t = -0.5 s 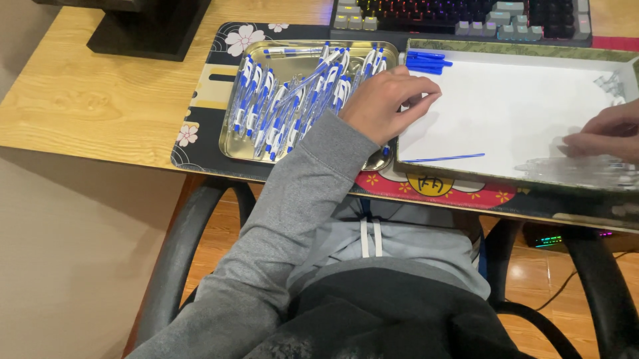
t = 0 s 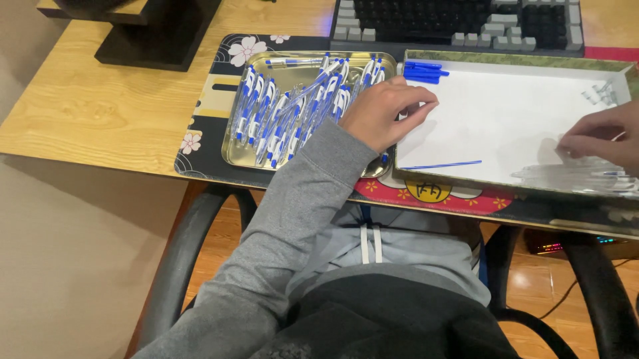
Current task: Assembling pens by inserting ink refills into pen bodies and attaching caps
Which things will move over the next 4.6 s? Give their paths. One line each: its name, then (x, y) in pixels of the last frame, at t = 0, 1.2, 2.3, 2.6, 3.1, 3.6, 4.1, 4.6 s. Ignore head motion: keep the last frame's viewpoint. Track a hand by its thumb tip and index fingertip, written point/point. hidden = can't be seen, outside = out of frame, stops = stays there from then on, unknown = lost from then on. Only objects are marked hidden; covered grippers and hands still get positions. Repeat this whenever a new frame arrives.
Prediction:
blue and white clear-barrel pen: hidden hidden hidden hidden hidden hidden (361, 103) (393, 71)
left hand: (429, 106)/(436, 105) (383, 77)/(389, 66) (371, 85)/(378, 75) (371, 78)/(380, 75) (368, 100)/(360, 83) (356, 95)/(359, 89) (368, 107)/(366, 90) (409, 64)/(412, 50)
right hand: (560, 142)/(558, 146) (497, 123)/(523, 146) (496, 122)/(523, 147) (497, 122)/(523, 146) (498, 122)/(521, 145) (498, 121)/(520, 144) (497, 120)/(521, 146) (480, 113)/(493, 136)

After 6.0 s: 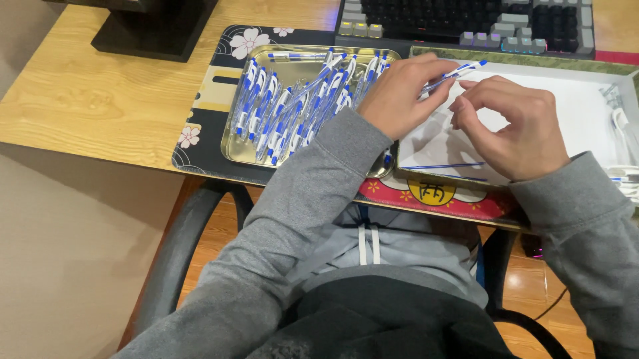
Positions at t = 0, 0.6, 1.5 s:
right hand: (459, 99)/(459, 123) (443, 116)/(453, 132) (442, 115)/(450, 132)

